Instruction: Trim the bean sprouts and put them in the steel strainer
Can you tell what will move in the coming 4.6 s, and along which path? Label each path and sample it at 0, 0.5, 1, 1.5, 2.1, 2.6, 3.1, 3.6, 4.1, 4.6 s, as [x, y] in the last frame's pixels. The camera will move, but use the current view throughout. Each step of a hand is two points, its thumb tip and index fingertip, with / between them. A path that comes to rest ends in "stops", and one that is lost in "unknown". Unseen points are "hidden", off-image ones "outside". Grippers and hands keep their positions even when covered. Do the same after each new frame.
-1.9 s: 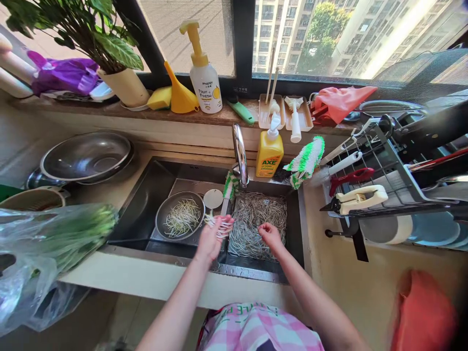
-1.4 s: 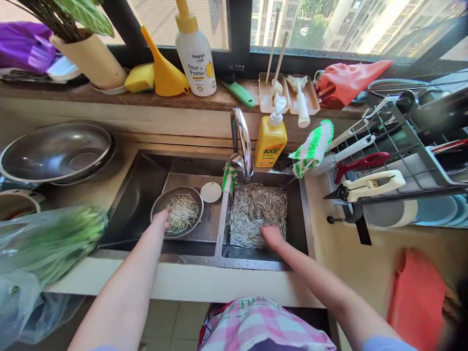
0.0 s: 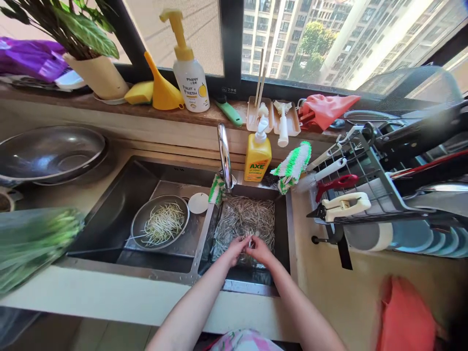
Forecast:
handful of bean sprouts: [247, 241] [238, 237] [236, 239] [240, 236] [239, 236] [241, 232] [245, 233] [244, 239] stops
left hand: [251, 239]/[251, 241] [244, 234]/[248, 236] [247, 246]/[246, 242] [252, 248]/[254, 240] [250, 247]/[250, 239] [247, 242]/[249, 238] [244, 245]/[246, 242] [242, 250]/[245, 249] [247, 253]/[247, 254] [243, 251]/[244, 253]
right hand: [246, 249]/[246, 245] [249, 244]/[249, 233] [253, 241]/[251, 240] [249, 239]/[248, 237] [253, 234]/[252, 233] [253, 236]/[249, 237] [255, 232]/[246, 227] [254, 243]/[253, 249] [256, 235]/[252, 237] [257, 243]/[254, 245]

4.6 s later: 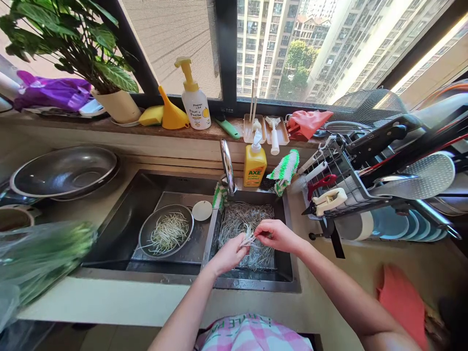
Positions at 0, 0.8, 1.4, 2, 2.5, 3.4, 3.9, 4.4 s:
right hand: [259, 238]/[257, 239] [265, 233]/[262, 235] [264, 231]/[262, 234] [265, 242]/[259, 244] [266, 242]/[262, 243] [263, 235]/[261, 236] [267, 222]/[265, 225] [255, 237]/[254, 239]

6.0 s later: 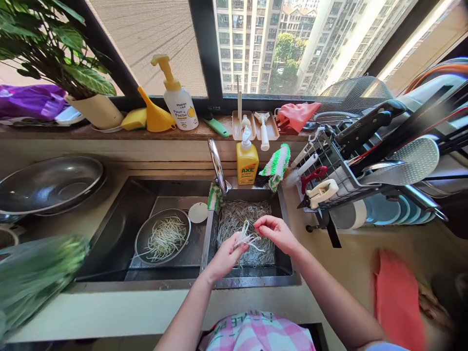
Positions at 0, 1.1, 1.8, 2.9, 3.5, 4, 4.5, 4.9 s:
handful of bean sprouts: [245, 238] [243, 242] [243, 242] [241, 239] [233, 237] [236, 237] [231, 239] [232, 242]
left hand: [248, 245]/[249, 245] [251, 251]/[251, 248] [250, 248]/[252, 245] [252, 247]/[251, 241] [241, 240]/[241, 237] [246, 244]/[246, 241] [239, 242]/[239, 238] [238, 247]/[240, 240]
right hand: [258, 228]/[256, 226] [254, 238]/[255, 236] [253, 242]/[255, 244] [249, 238]/[247, 239] [263, 229]/[263, 230] [249, 240]/[247, 238] [261, 235]/[261, 228] [247, 240]/[243, 240]

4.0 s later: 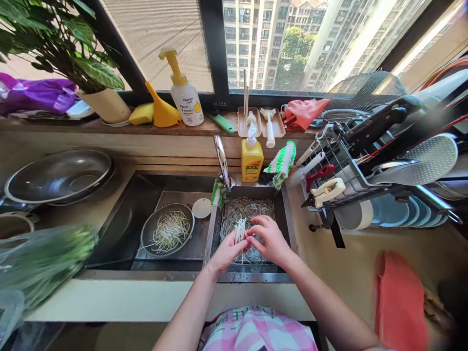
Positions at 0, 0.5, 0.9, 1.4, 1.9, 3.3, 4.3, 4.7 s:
handful of bean sprouts: [240, 233] [235, 234] [236, 237] [236, 233] [237, 234] [231, 239] [239, 237] [236, 235]
left hand: [250, 240]/[249, 237] [243, 237]/[243, 234] [242, 242]/[243, 236] [246, 237]/[248, 233] [248, 239]/[246, 235] [226, 224]/[228, 225] [244, 230]/[246, 225] [236, 224]/[237, 223]
right hand: [252, 236]/[250, 234] [264, 232]/[264, 225] [250, 236]/[246, 236] [245, 242]/[246, 240] [254, 237]/[253, 233] [251, 246]/[251, 247] [250, 234]/[251, 232] [258, 235]/[256, 233]

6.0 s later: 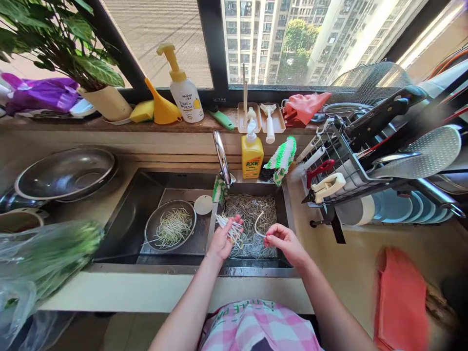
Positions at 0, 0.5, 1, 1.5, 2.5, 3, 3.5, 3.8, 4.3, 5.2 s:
handful of bean sprouts: [232, 229] [234, 226] [236, 227] [237, 229] [238, 228] [239, 227] [240, 227] [235, 224] [239, 229] [244, 238]
left hand: [232, 221]/[233, 219] [244, 225]/[243, 224] [228, 218]/[232, 217] [232, 218]/[235, 219] [232, 218]/[234, 220] [238, 220]/[241, 217] [238, 219]/[241, 217] [229, 217]/[233, 215] unknown
right hand: [266, 238]/[267, 237] [254, 233]/[255, 234] [256, 232]/[257, 231] [247, 242]/[245, 236] [256, 230]/[256, 231] [250, 236]/[247, 235] [254, 233]/[255, 235] [264, 241]/[261, 238] [245, 234]/[246, 230] [250, 236]/[250, 228]

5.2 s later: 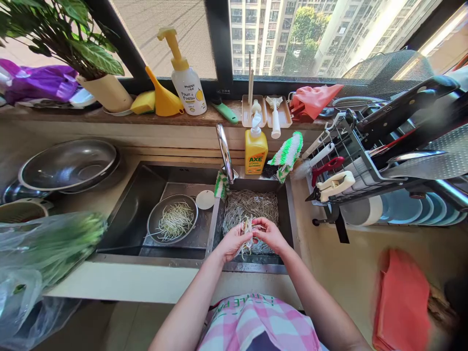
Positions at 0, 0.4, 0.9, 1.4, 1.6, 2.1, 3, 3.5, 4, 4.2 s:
handful of bean sprouts: [246, 234] [244, 234] [230, 224] [199, 221] [169, 218] [181, 214] [185, 224] [169, 222] hidden hidden
left hand: [255, 234]/[257, 225] [254, 234]/[255, 222] [227, 215]/[233, 210] [195, 214]/[197, 211] [168, 212]/[170, 210] [176, 206]/[176, 204] [190, 216]/[189, 214] [168, 213]/[170, 215] [231, 228]/[234, 217] [244, 228]/[245, 219]
right hand: [252, 232]/[252, 225] [260, 226]/[259, 218] [256, 229]/[253, 226] [245, 238]/[244, 236] [249, 240]/[249, 238] [204, 240]/[206, 235] [193, 246]/[192, 250] [258, 237]/[257, 233] [246, 228]/[243, 226] [259, 211]/[257, 210]

